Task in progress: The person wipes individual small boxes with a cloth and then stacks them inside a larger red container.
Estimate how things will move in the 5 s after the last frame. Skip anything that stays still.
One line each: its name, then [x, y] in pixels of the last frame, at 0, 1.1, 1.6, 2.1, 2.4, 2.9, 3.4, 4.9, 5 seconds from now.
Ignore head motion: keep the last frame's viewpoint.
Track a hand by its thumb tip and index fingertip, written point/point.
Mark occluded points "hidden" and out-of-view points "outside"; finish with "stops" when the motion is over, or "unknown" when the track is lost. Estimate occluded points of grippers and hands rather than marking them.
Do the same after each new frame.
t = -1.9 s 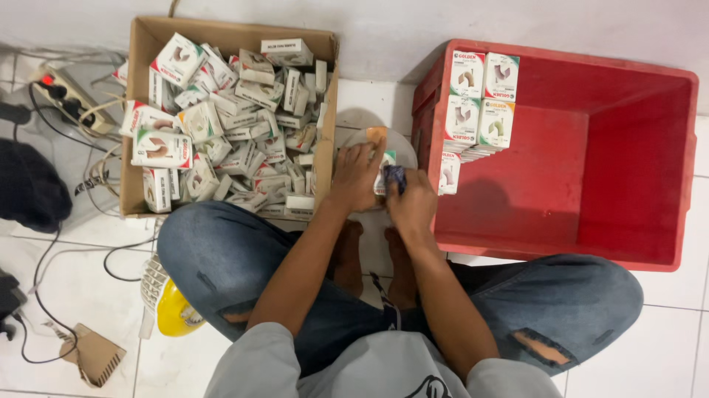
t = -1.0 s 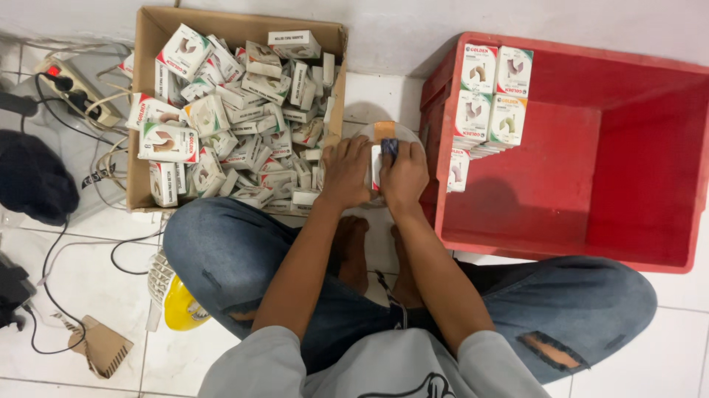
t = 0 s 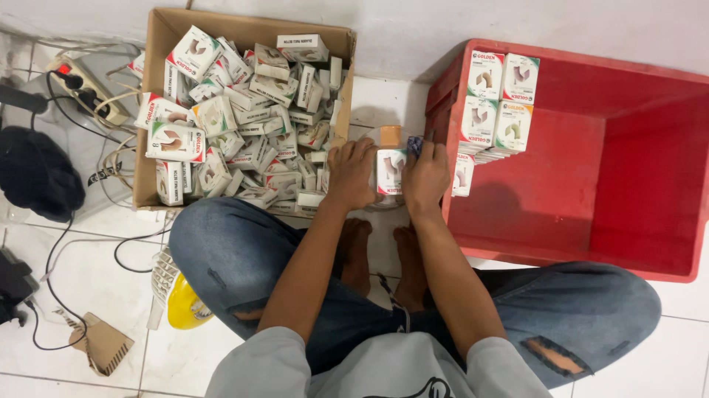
blue patterned cloth: [414, 147] [496, 176] [495, 174] [452, 160] [332, 149] [315, 180] [309, 181] [405, 188] [403, 184]
small white Golden box: [390, 172] [467, 167] [468, 163] [466, 167] stops
left hand: [382, 198]/[377, 150] [501, 183]/[471, 162] [490, 181]/[472, 176] [387, 131]/[373, 119] [281, 117]/[277, 117] [290, 169]/[291, 172] [290, 166]/[292, 176] [383, 201]/[388, 146] [384, 203]/[391, 147]
right hand: [414, 157]/[423, 150] [495, 174]/[497, 181] [498, 172]/[498, 177] [459, 153]/[474, 147] [333, 132]/[328, 133] [292, 163]/[308, 161] [284, 163]/[298, 162] [403, 186]/[415, 186] [402, 183]/[413, 184]

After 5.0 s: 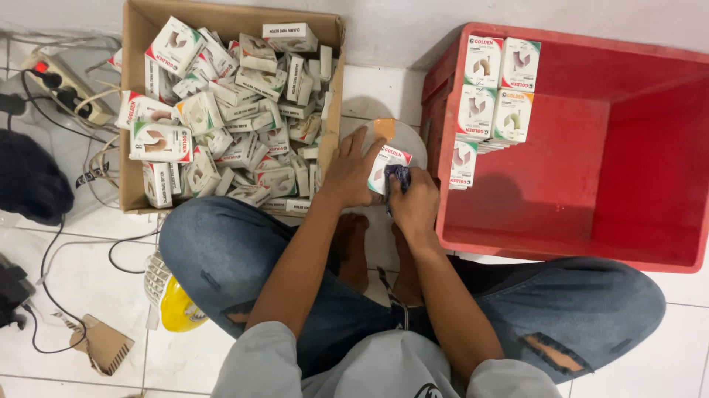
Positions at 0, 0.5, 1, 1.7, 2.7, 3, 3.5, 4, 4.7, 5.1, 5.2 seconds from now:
blue patterned cloth: [397, 178] [398, 160] [398, 177] [401, 145] [381, 161] [384, 146] [403, 144] [406, 153] [399, 142] [412, 144] [412, 155]
left hand: [377, 198]/[382, 140] [382, 197]/[378, 143] [381, 186]/[374, 144] [383, 199]/[377, 145] [367, 183]/[372, 146] [367, 181]/[371, 145] [380, 189]/[373, 147] [391, 188]/[377, 133] [397, 196]/[385, 133] [385, 185]/[390, 132] [381, 190]/[387, 135]
right hand: [395, 177]/[407, 177] [395, 165]/[408, 163] [395, 182]/[410, 175] [397, 151]/[410, 145] [382, 169]/[393, 157] [383, 151]/[394, 143] [402, 150]/[414, 142] [401, 153]/[412, 155] [395, 146]/[407, 141] [409, 150]/[420, 146] [410, 158]/[421, 154]

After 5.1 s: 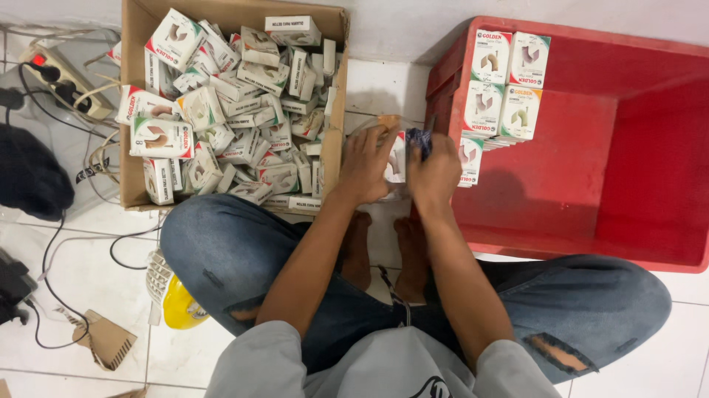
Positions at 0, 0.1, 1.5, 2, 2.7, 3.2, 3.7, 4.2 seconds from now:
blue patterned cloth: [419, 142] [419, 152] [376, 154] [377, 160] [430, 171] [417, 166] [538, 185] [511, 171]
small white Golden box: [395, 158] [395, 160] [389, 155] [391, 154] [389, 158] [388, 158] [499, 171] [477, 160]
left hand: [390, 183]/[396, 129] [387, 188]/[393, 133] [375, 164]/[367, 119] [375, 174]/[367, 119] [384, 193]/[373, 118] [378, 163]/[374, 143] [506, 188]/[492, 156] [520, 206]/[491, 177]
right hand: [416, 148]/[427, 144] [417, 155]/[428, 151] [379, 163]/[386, 155] [382, 169]/[386, 162] [432, 152]/[423, 165] [419, 149]/[415, 158] [544, 171]/[536, 176] [518, 161]/[510, 164]

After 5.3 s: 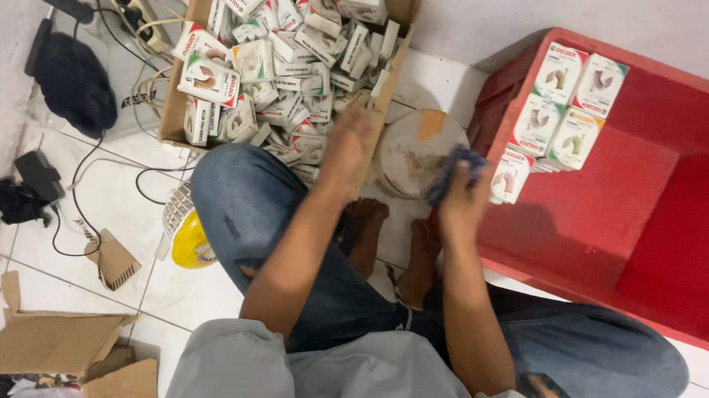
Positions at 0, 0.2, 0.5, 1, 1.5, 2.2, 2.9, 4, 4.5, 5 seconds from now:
blue patterned cloth: [455, 171] [363, 143] hidden hidden hidden hidden [352, 137] [459, 180] [456, 137] [446, 139]
small white box with yellow and green corners: hidden hidden hidden hidden hidden hidden [345, 96] [432, 151] [429, 156] [424, 155]
left hand: [364, 113]/[362, 107] [327, 66]/[317, 77] [335, 108]/[325, 124] [330, 117]/[326, 128] [328, 122]/[322, 130] [333, 124]/[323, 127] [339, 101]/[336, 93] [420, 175]/[422, 121] [419, 182]/[436, 129] [416, 180]/[432, 129]
right hand: [466, 164]/[458, 161] [369, 126]/[363, 125] [318, 130]/[331, 135] [313, 141]/[329, 136] [312, 149]/[331, 137] [311, 150]/[330, 137] [344, 140]/[347, 113] [463, 176]/[464, 181] [451, 141]/[467, 141] [442, 144]/[458, 140]

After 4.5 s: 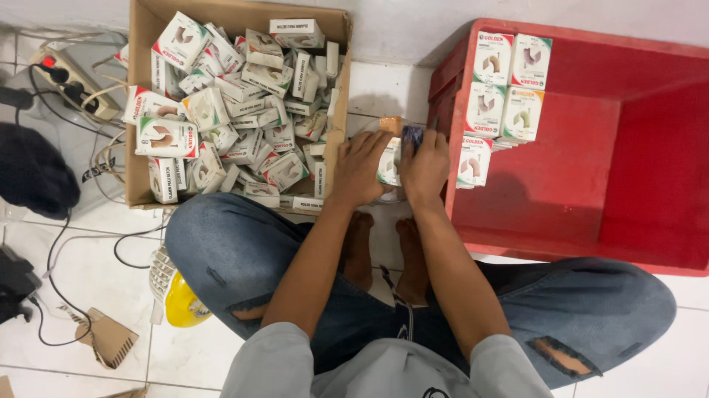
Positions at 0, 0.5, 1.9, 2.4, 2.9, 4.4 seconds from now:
blue patterned cloth: [412, 138] [404, 142] [403, 175] [396, 173] [400, 173] [416, 179]
right hand: [409, 143]/[423, 140] [401, 147]/[415, 141] [407, 181]/[415, 172] [397, 182]/[406, 171] [403, 180]/[411, 173] [414, 174]/[423, 178]

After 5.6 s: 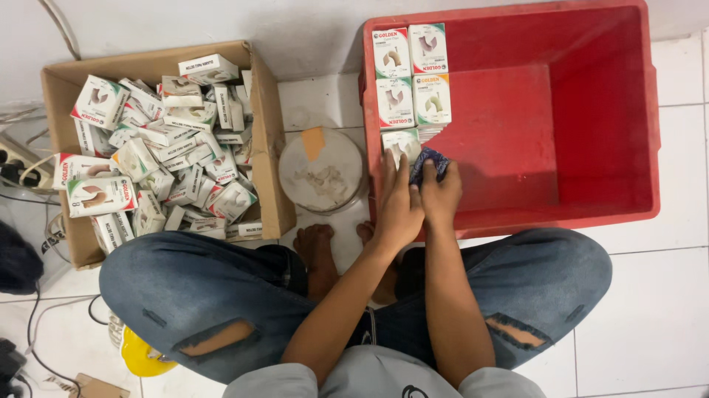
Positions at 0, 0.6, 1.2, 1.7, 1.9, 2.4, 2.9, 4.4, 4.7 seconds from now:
blue patterned cloth: [429, 164] [425, 169] [257, 199] [209, 141] [195, 147] [193, 155] [242, 155] [340, 183] [325, 162]
small white Golden box: hidden hidden hidden hidden hidden [159, 166] [194, 142] [315, 173] [308, 175]
left hand: [413, 188]/[405, 154] [412, 187]/[389, 168] [198, 163]/[184, 161] [181, 154]/[181, 155] [161, 168]/[151, 172] [156, 168]/[151, 168] [189, 159]/[165, 136] [319, 197]/[317, 154] [316, 199]/[309, 148]
right hand: [430, 159]/[435, 165] [428, 167]/[432, 168] [254, 183]/[256, 185] [208, 139]/[212, 144] [192, 138]/[194, 138] [189, 156]/[190, 149] [240, 142]/[243, 148] [335, 180]/[346, 182] [323, 163]/[335, 158]

